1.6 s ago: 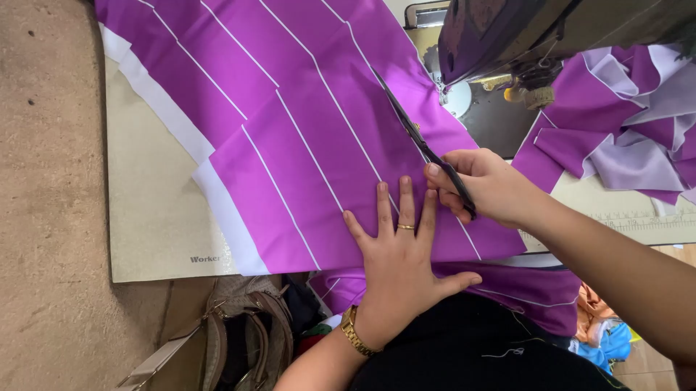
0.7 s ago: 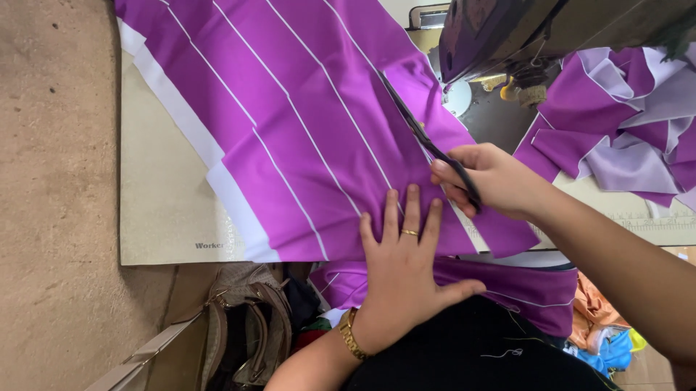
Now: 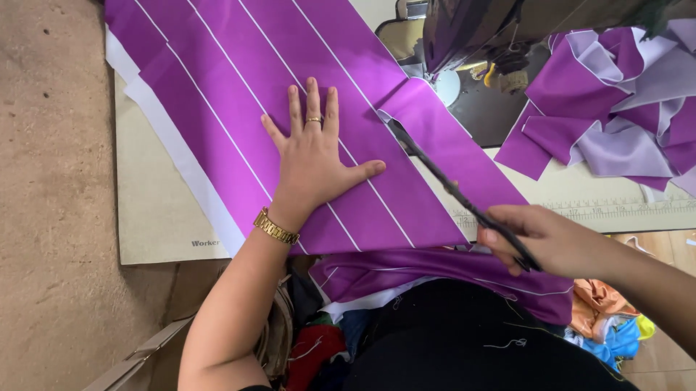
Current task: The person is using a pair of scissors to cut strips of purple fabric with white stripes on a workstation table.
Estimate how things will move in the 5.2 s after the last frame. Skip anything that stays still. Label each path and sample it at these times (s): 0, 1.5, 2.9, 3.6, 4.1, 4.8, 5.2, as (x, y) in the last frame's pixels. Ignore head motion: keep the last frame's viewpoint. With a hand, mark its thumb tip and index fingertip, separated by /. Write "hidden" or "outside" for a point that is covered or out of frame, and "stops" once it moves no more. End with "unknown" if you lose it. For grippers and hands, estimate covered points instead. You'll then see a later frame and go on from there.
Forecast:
black scissors: (457, 193) (419, 153) (392, 127) (400, 137) (399, 137) (381, 115) (372, 105)
purple fabric sheet with white stripes: (294, 125) (286, 128) (286, 134) (288, 137) (288, 136) (281, 131) (279, 136)
left hand: (386, 165)/(330, 87) (387, 158)/(328, 79) (386, 160)/(326, 81) (420, 210)/(359, 128) stops
right hand: (478, 237)/(494, 252) (427, 184)/(453, 205) (390, 152)/(419, 166) (399, 158)/(432, 177) (394, 159)/(427, 179) (368, 130)/(409, 153) (363, 125)/(398, 140)

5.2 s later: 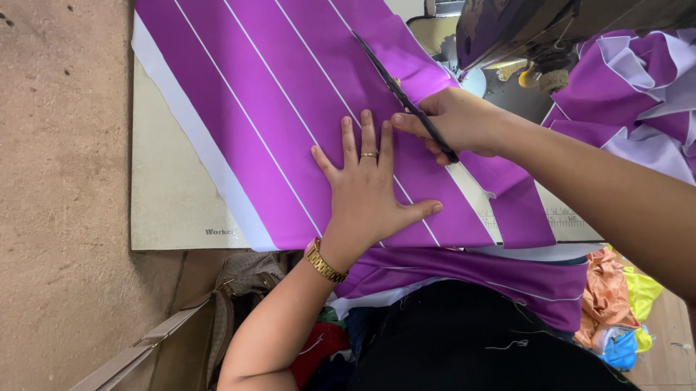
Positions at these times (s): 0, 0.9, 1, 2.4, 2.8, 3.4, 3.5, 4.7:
black scissors: (402, 98) (406, 113) (402, 113) (375, 76) (372, 74) (355, 51) (351, 44) (334, 17)
left hand: (442, 207)/(385, 121) (385, 126)/(327, 56) stops
right hand: (391, 118)/(427, 135) (396, 132)/(432, 160) (395, 133)/(430, 159) (357, 87)/(392, 118) (353, 84)/(388, 114) (332, 57)/(371, 92) (327, 49)/(368, 86) (300, 12)/(339, 40)

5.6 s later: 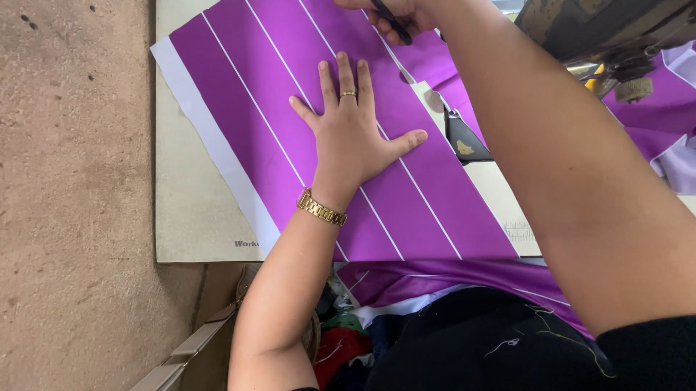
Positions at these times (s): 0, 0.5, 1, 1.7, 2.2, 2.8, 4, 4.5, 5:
black scissors: (389, 17) (361, 8) (448, 163) (658, 180) (577, 239) (600, 278) (541, 257) stops
purple fabric sheet with white stripes: (328, 128) (325, 127) (326, 124) (355, 115) (375, 136) (371, 144) (372, 152) (374, 148) (383, 148)
purple fabric strip: (448, 87) (448, 87) (477, 113) (613, 129) (565, 131) stops
left hand: (426, 137)/(361, 61) (423, 133)/(356, 60) (421, 127)/(353, 53) outside (468, 188)/(431, 101) (454, 193)/(412, 105) (474, 224)/(437, 130) (487, 240)/(450, 141) (504, 257)/(462, 155)
right hand: (340, 4)/(372, 21) (352, 13)/(368, 10) (508, 203)/(474, 142) outside (648, 305)/(593, 273) (651, 357)/(663, 355) (576, 309)/(572, 310) (568, 302)/(576, 308) (569, 297)/(572, 307)

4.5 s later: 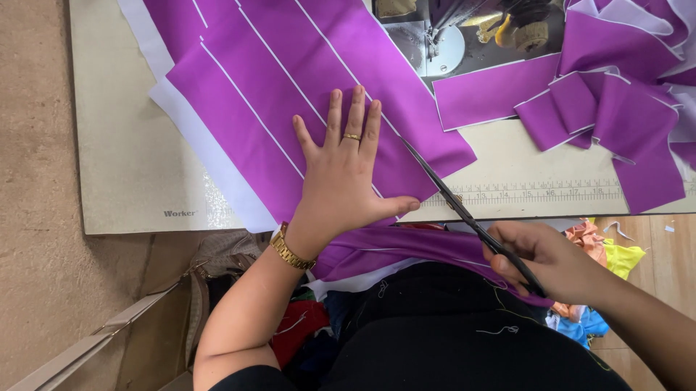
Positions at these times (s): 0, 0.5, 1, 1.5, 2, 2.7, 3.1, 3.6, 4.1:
black scissors: (468, 217) (467, 214) (462, 213) (458, 211) (458, 211) (460, 217) (455, 212) (460, 212) (448, 202)
left hand: (419, 204)/(376, 100) (433, 221)/(388, 115) (416, 185)/(348, 94) (431, 215)/(366, 117) (446, 230)/(379, 138) (403, 168)/(339, 80) (421, 189)/(356, 103) (428, 206)/(367, 118) (435, 212)/(373, 124)
right hand: (488, 262)/(499, 268) (487, 257)/(494, 267) (478, 256)/(495, 267) (475, 250)/(484, 260) (474, 249)/(485, 263) (480, 251)/(491, 267) (469, 246)/(482, 258) (474, 246)/(485, 262) (460, 243)/(481, 257)

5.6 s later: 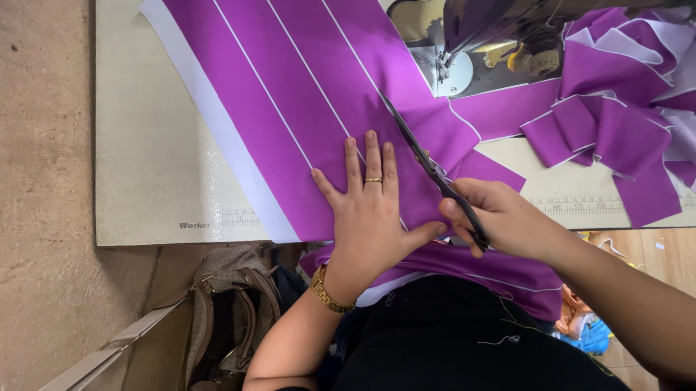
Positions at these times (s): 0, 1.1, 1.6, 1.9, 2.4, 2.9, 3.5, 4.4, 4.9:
black scissors: (432, 169) (408, 129) (399, 112) (391, 102) (384, 88) (376, 74) (378, 82) (437, 136) (411, 137)
purple fabric sheet with white stripes: (304, 119) (304, 108) (304, 109) (303, 109) (303, 108) (304, 106) (301, 97) (295, 90) (285, 100)
left hand: (445, 225)/(387, 143) (447, 226)/(389, 143) (447, 228)/(388, 139) (448, 226)/(387, 141) (449, 227)/(387, 142) (449, 226)/(388, 142) (456, 234)/(395, 154) (357, 96)/(297, 16) (365, 124)/(297, 44)
right hand: (439, 203)/(462, 222) (413, 149)/(432, 175) (407, 126)/(425, 160) (394, 113)/(414, 147) (381, 97)/(404, 131) (371, 87)/(397, 118) (375, 104)/(396, 126) (461, 161)/(472, 180) (416, 157)/(438, 175)

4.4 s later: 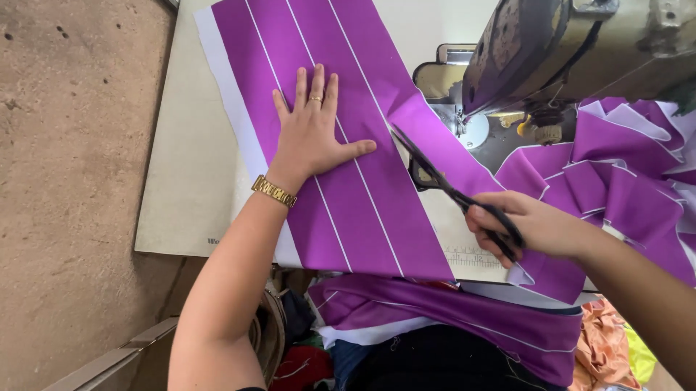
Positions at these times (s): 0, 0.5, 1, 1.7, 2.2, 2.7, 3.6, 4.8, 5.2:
black scissors: (448, 189) (423, 188) (418, 185) (396, 160) (392, 153) (382, 141) (367, 118) (335, 74) (338, 79)
purple fabric sheet with white stripes: (324, 136) (315, 144) (311, 145) (312, 143) (309, 141) (309, 142) (307, 145) stops
left hand: (378, 146)/(333, 75) (383, 171)/(331, 98) (382, 173)/(335, 101) (381, 177)/(340, 104) stops
right hand: (468, 214)/(479, 233) (426, 206)/(446, 224) (422, 209)/(441, 227) (396, 176)/(419, 196) (392, 173)/(417, 194) (380, 166)/(395, 184) (362, 137)/(391, 153) (326, 79)/(353, 111) (325, 91)/(350, 113)

